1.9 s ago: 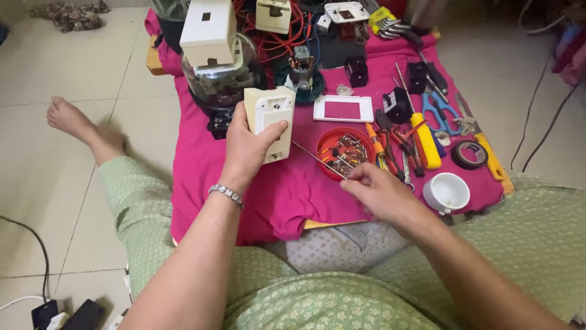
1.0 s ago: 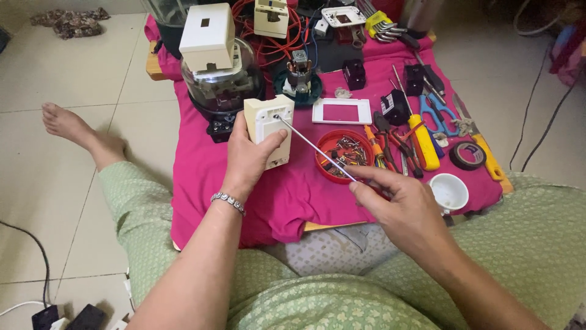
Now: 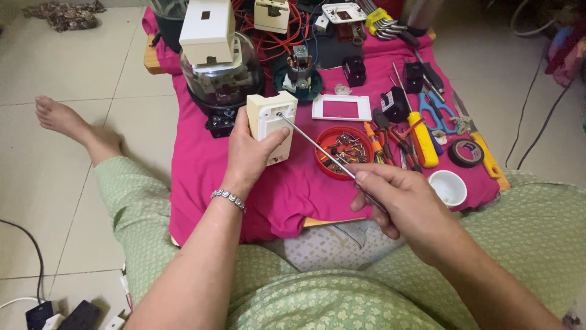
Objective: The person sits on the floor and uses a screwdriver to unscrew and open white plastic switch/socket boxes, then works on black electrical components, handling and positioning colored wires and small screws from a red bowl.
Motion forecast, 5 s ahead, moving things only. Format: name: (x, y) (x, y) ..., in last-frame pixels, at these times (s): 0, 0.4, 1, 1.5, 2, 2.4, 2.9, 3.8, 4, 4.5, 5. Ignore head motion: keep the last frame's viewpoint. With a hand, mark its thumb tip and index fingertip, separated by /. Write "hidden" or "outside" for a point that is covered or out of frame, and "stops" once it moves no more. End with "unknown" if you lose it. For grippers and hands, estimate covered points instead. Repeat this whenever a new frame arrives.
right hand: (364, 177)/(349, 169) (360, 182)/(344, 169) (356, 188)/(355, 181) (364, 176)/(337, 184) (361, 173)/(350, 180) (345, 190)/(345, 176) (347, 176)/(334, 176) (343, 173)/(324, 161) (348, 175)/(326, 163) (347, 185)/(336, 151) (359, 155)/(366, 171)

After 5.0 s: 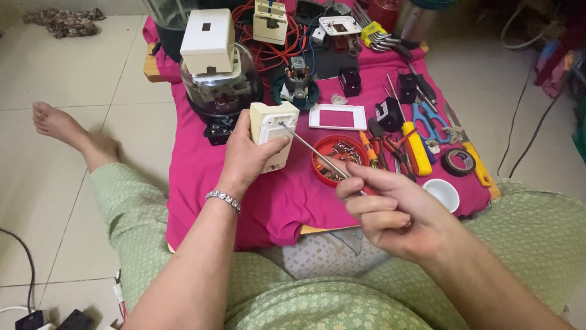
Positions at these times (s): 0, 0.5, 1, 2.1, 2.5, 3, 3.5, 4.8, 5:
white plastic switch box with faceplate: (273, 136) (271, 137) (272, 134) (305, 139) (315, 145) (300, 175) (306, 162) stops
long red-handled screwdriver: (343, 175) (340, 173) (345, 147) (343, 165) (371, 152) (343, 141) (343, 143) (333, 143) (333, 143)
left hand: (283, 143)/(267, 118) (282, 141)/(266, 119) (277, 118)/(251, 109) (278, 112)/(268, 119) (294, 149)/(281, 130) (306, 178)/(298, 165) (315, 163)/(299, 139) (300, 148)/(298, 140) (301, 147)/(299, 139)
right hand: (358, 162)/(364, 179) (340, 191)/(327, 157) (339, 177)/(337, 166) (320, 172)/(325, 157) (350, 150)/(355, 143) (327, 157)/(327, 141) (319, 155)/(327, 133) (316, 153)/(319, 133) (316, 153)/(319, 133)

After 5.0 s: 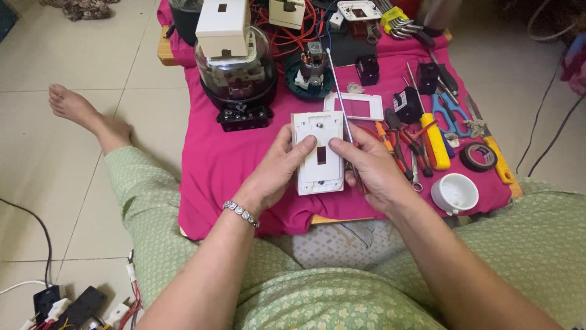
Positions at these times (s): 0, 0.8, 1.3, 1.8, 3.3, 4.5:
white plastic switch box with faceplate: (320, 153) (309, 153) (291, 129) stops
long red-handled screwdriver: (349, 133) (333, 125) (360, 156) (371, 185) (355, 196) (351, 197)
left hand: (315, 136)/(313, 128) (318, 148)/(304, 128) (311, 141)/(289, 115) (295, 140)/(285, 111) (296, 142)/(288, 113) (296, 142)/(287, 116)
right hand: (331, 142)/(334, 122) (321, 142)/(325, 120) (360, 185)/(358, 153) (381, 212)/(375, 191) (361, 225)/(359, 195) (362, 222)/(363, 217)

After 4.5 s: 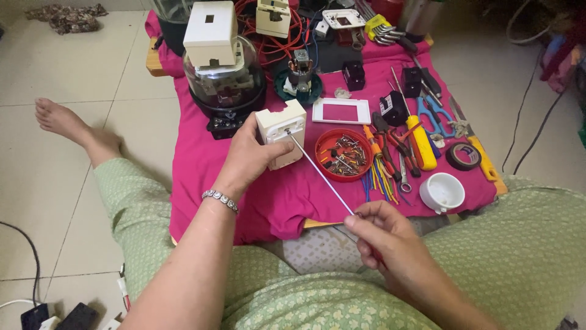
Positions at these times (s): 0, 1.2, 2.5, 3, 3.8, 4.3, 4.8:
right hand: (352, 223)/(353, 219) (365, 212)/(338, 226) (367, 212)/(338, 226) (354, 222)/(352, 221) (352, 226)/(354, 222) (358, 217)/(346, 227) (363, 211)/(338, 233)

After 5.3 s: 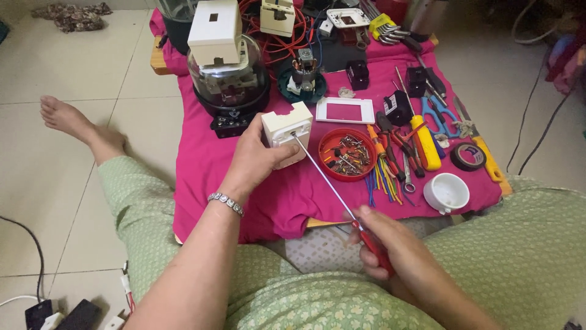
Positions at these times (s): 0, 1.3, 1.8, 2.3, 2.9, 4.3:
right hand: (367, 208)/(347, 228) (354, 224)/(354, 220) (361, 216)/(349, 222) (361, 215)/(342, 226) (365, 209)/(342, 226) (366, 213)/(340, 226)

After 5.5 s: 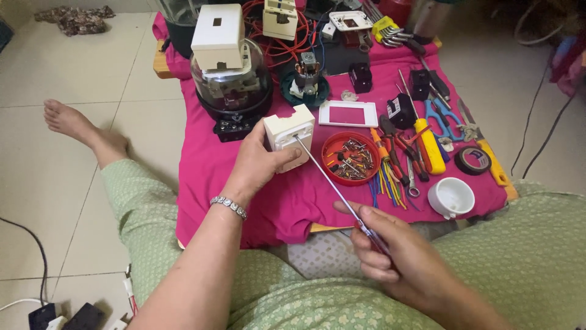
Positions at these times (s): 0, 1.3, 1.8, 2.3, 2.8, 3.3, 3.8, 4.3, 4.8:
white plastic switch box with faceplate: (289, 137) (284, 132) (301, 159) (303, 151) (305, 151) (296, 151) (300, 165) stops
long red-handled screwdriver: (344, 201) (357, 196) (407, 138) (387, 99) stops
white rectangular switch cover frame: (348, 114) (348, 114) (348, 114) (348, 114) (350, 114) (384, 104) (323, 154) stops
left hand: (294, 154)/(286, 126) (291, 147)/(277, 115) (289, 128)/(290, 144) (315, 146)/(290, 135) (303, 134)/(295, 138) (267, 126)/(283, 133) (279, 141)/(285, 142) (271, 148)/(292, 144) (282, 151)/(291, 140)
right hand: (367, 211)/(336, 206) (368, 195)/(334, 212) (405, 158)/(410, 142) (370, 125)/(367, 116) (369, 129)/(369, 125) (406, 124)/(412, 118) (349, 160)/(345, 156) (337, 169)/(339, 165) (337, 174)/(335, 169)

